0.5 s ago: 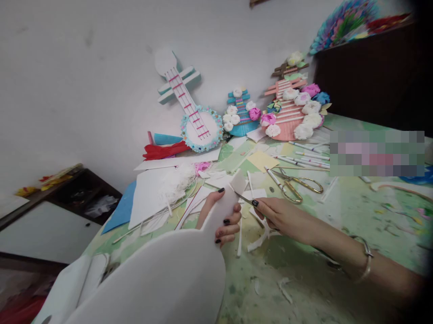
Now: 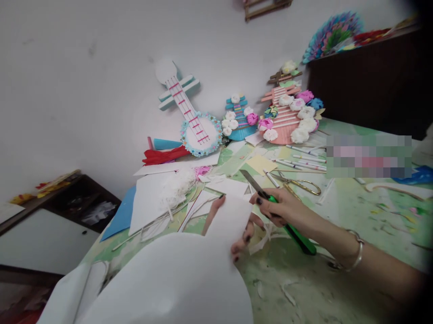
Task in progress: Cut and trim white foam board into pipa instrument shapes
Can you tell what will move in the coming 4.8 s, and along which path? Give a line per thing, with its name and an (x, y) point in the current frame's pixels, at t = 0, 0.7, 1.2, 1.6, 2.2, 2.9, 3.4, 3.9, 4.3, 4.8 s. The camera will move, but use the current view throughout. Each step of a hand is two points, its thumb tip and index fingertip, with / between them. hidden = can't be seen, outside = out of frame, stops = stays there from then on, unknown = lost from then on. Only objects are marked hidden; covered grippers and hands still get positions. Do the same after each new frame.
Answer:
white pipa-shaped foam board cutout: (191, 268) (206, 179) (195, 195) (203, 196) (200, 205) (200, 206) (200, 210) (202, 211) (203, 212) (206, 214)
green and black utility knife: (279, 214) (287, 202) (281, 204) (273, 211) (251, 216) (253, 217) (252, 222) (255, 217) (256, 213) (260, 215)
left hand: (225, 193)/(257, 221) (247, 210)/(247, 189) (233, 198)/(237, 196) (233, 201)/(231, 186) (223, 199)/(221, 191) (220, 202)/(218, 191) (231, 205)/(227, 195) (227, 208)/(221, 197) (227, 208)/(223, 198) (235, 212)/(229, 201)
right hand: (253, 198)/(254, 207) (267, 187)/(271, 189) (258, 200)/(262, 202) (264, 207)/(256, 201) (247, 223)/(244, 217) (251, 220)/(251, 222) (251, 226)/(250, 226) (254, 221)/(254, 224) (254, 217)/(255, 221) (256, 219)/(256, 222)

